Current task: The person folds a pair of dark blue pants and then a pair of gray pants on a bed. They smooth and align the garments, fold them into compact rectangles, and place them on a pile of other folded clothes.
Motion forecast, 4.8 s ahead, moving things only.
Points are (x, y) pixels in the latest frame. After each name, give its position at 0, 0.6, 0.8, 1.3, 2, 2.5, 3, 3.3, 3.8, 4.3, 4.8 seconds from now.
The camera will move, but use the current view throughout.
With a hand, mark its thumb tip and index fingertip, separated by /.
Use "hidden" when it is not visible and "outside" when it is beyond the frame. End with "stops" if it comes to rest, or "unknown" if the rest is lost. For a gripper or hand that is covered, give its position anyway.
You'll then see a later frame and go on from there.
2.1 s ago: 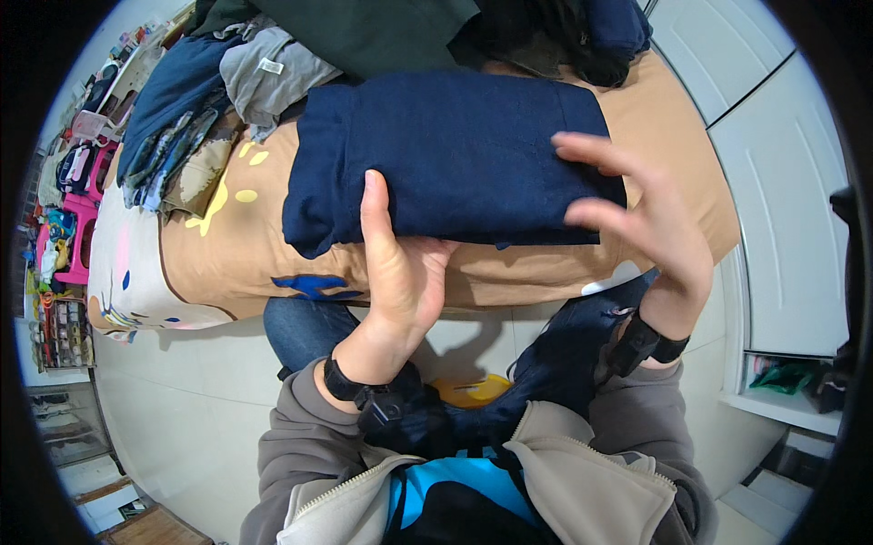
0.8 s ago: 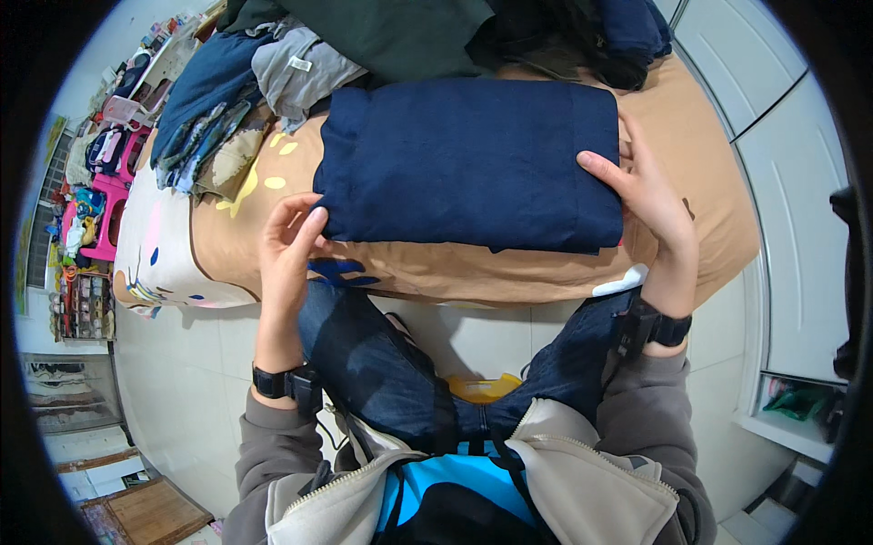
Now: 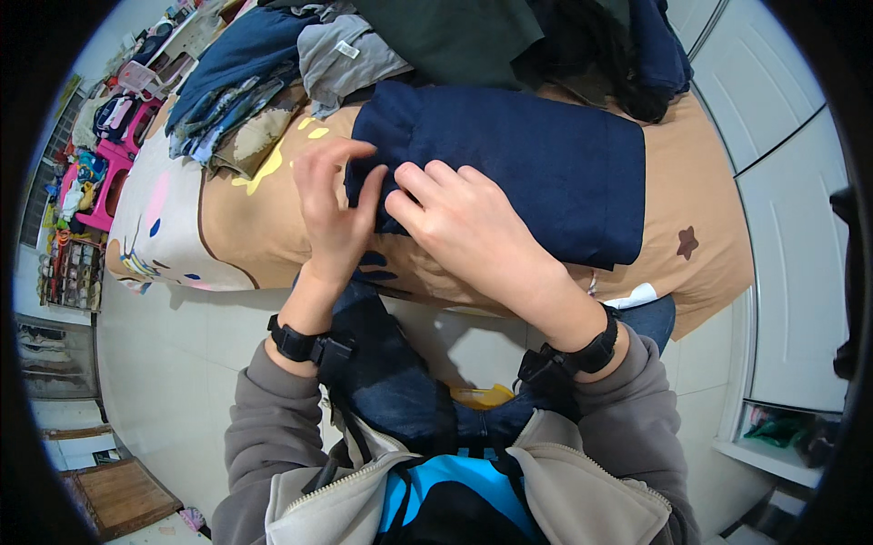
folded dark blue pants: (505, 170) (513, 170) (499, 173) (500, 175) (510, 196) (335, 239) (137, 202) (147, 209) (159, 200) (148, 206) (148, 206)
left hand: (377, 168)/(369, 153) (410, 154)/(404, 171) (423, 146)/(402, 153) (352, 107)/(357, 133) (401, 198)/(431, 197) (260, 296)/(280, 245) (151, 233)/(144, 226) (161, 225)/(147, 224) (176, 240)/(159, 221) (141, 173)/(122, 176) (434, 115)/(439, 122)
right hand: (417, 220)/(410, 206) (401, 249)/(400, 239) (514, 213)/(515, 146) (635, 182)/(633, 169) (625, 224)/(635, 173) (466, 187)/(460, 140) (452, 192)/(444, 164) (457, 191)/(448, 166) (461, 192)/(451, 168) (436, 208)/(426, 190) outside

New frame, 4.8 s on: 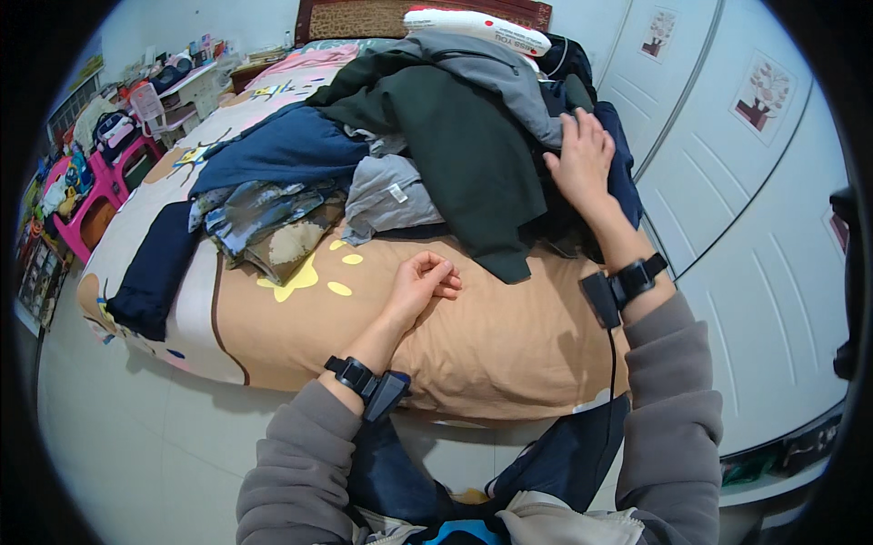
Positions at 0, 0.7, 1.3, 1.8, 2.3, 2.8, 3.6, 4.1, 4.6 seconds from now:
gray zip jacket: (498, 75) (446, 147) (414, 255) (387, 304) (435, 318) (483, 335) (478, 324) (466, 338) (424, 366)
left hand: (449, 261)/(451, 267) (379, 231)/(416, 221) (374, 261)/(392, 258) (385, 274)/(376, 259) (374, 365)/(364, 332) (358, 281)/(367, 274) (397, 310)/(397, 300) (346, 338)/(357, 321) (204, 335)/(219, 323)
right hand: (554, 149)/(564, 117) (468, 328)/(490, 327) (490, 364)/(505, 364) (471, 318)/(445, 293) (589, 279)/(584, 273) (594, 314)/(588, 304) (510, 331)/(529, 296) (516, 334)/(534, 301) (523, 346)/(540, 306)

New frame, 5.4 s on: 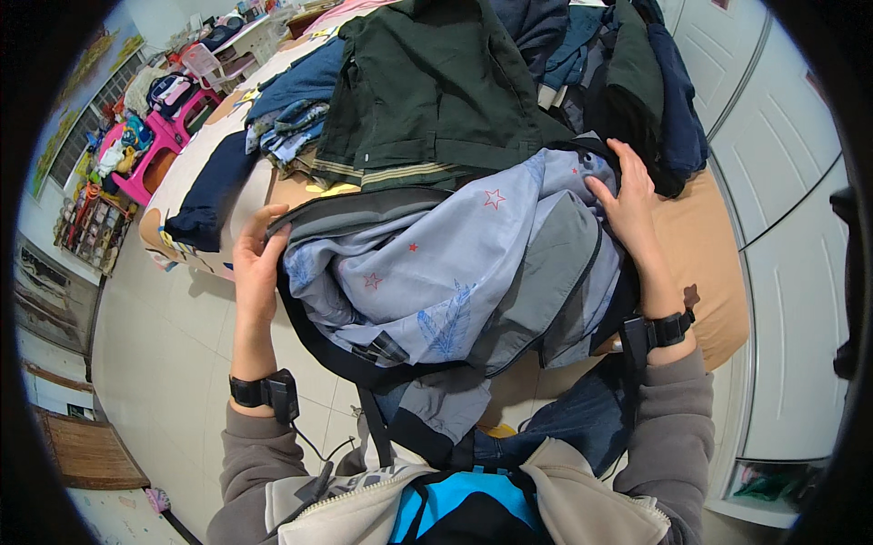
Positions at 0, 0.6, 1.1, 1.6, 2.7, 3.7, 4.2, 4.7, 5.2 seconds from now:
gray zip jacket: (450, 272) (451, 285) (474, 291) (434, 304) (401, 362) (495, 247) (501, 250) (493, 257) (493, 257)
left hand: (285, 228)/(285, 209) (228, 226)/(232, 215) (246, 264)/(268, 256) (273, 311)/(289, 297) (273, 363)/(270, 332) (283, 216)/(291, 191) (281, 224)/(293, 204) (351, 186)/(366, 151) (465, 200)/(470, 185)
right hand: (592, 177)/(612, 143) (691, 186)/(688, 181) (683, 222)/(683, 209) (560, 255)/(563, 234) (468, 388)/(468, 369) (680, 246)/(679, 223) (687, 286)/(678, 272) (638, 214)/(641, 176) (543, 188)/(533, 137)

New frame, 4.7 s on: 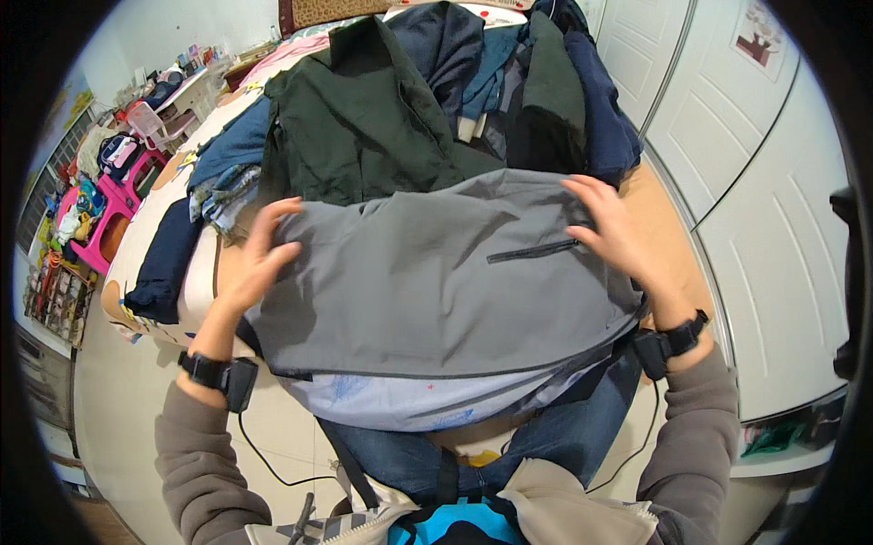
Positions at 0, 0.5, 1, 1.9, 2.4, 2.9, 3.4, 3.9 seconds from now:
gray zip jacket: (443, 293) (443, 293) (443, 293) (443, 293) (443, 293) (443, 304) (443, 307) (475, 279)
dark green jacket: (362, 129) (354, 133) (346, 115) (348, 133) stops
dark green and black garment: (552, 102) (552, 102) (552, 102) (533, 111) (537, 102) (555, 125) stops
left hand: (289, 250)/(298, 214) (400, 246)/(404, 229) (352, 170)/(360, 163) (286, 227)/(271, 184) (255, 206)/(263, 184) (232, 272)/(255, 271) (221, 274)/(217, 262) (300, 204)/(290, 175)
right hand: (575, 227)/(571, 189) (477, 220)/(459, 172) (466, 138)/(435, 124) (563, 187)/(545, 132) (575, 167)/(551, 122) (600, 209)/(603, 195) (616, 219)/(619, 209) (628, 210)/(643, 203)

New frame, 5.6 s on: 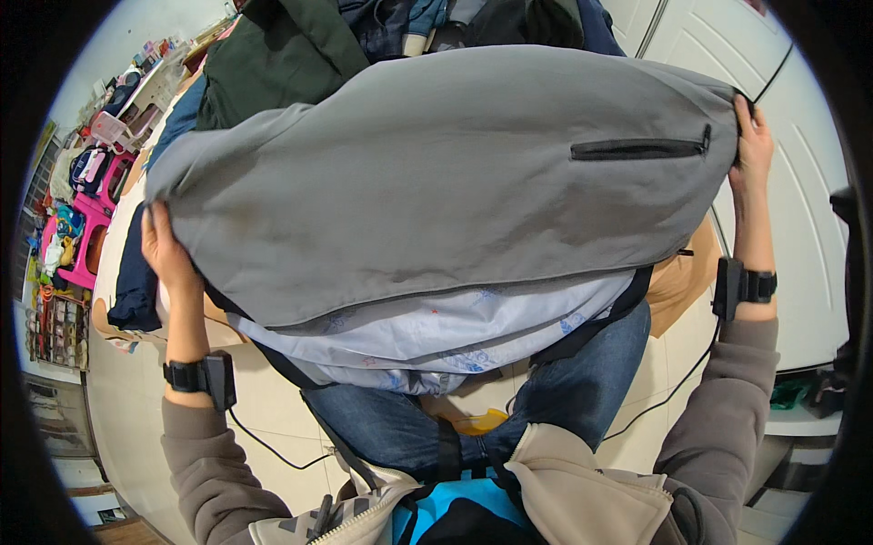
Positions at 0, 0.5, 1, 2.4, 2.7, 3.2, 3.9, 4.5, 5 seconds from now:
gray zip jacket: (443, 211) (455, 238) (456, 236) (452, 226) (443, 235) (443, 237) (451, 240) (458, 243) (467, 246)
left hand: (156, 208)/(166, 193) (262, 192)/(250, 175) (230, 172)/(221, 173) (236, 203)/(223, 208) (238, 227)/(217, 212) (322, 372)/(317, 357) (300, 354)/(326, 337) (261, 302)/(251, 315) (239, 292)/(230, 306)
right hand: (734, 100)/(730, 97) (645, 145)/(647, 135) (656, 191)/(653, 187) (661, 172)/(654, 166) (655, 227)/(656, 194) (558, 367)/(550, 352) (601, 342)/(601, 335) (676, 257)/(668, 251) (658, 284)/(657, 272)

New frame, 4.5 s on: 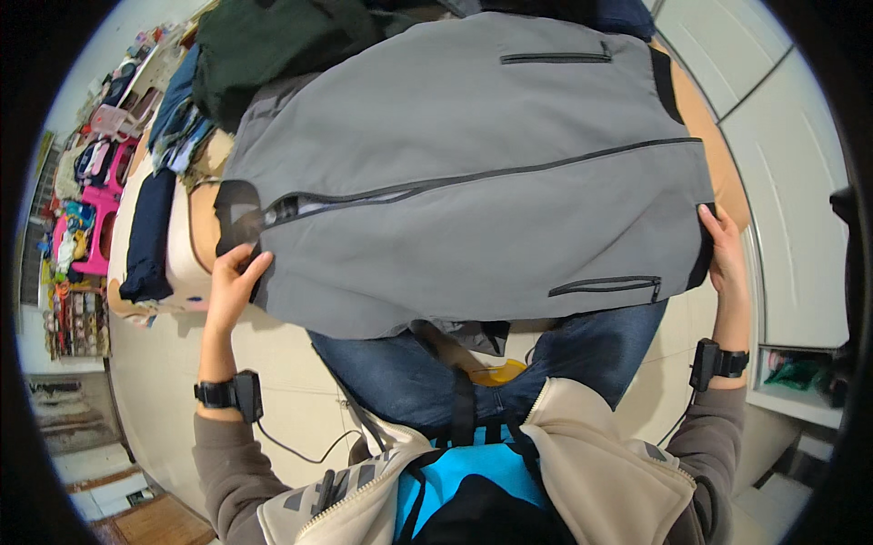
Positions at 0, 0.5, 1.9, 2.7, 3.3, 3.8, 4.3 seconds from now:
gray zip jacket: (471, 184) (487, 186) (458, 184) (459, 171) (419, 191) (457, 176) (460, 176)
left hand: (268, 255)/(258, 270) (245, 247)/(237, 262) (288, 225)/(285, 217) (311, 250)/(294, 218) (319, 265)/(293, 215) (313, 261)/(288, 215) (314, 259)/(287, 217)
right hand: (702, 207)/(693, 201) (683, 234)/(682, 222) (505, 366)/(485, 343) (476, 350)/(460, 332) (517, 283)/(505, 276) (668, 271)/(655, 216) (615, 421)/(612, 393)

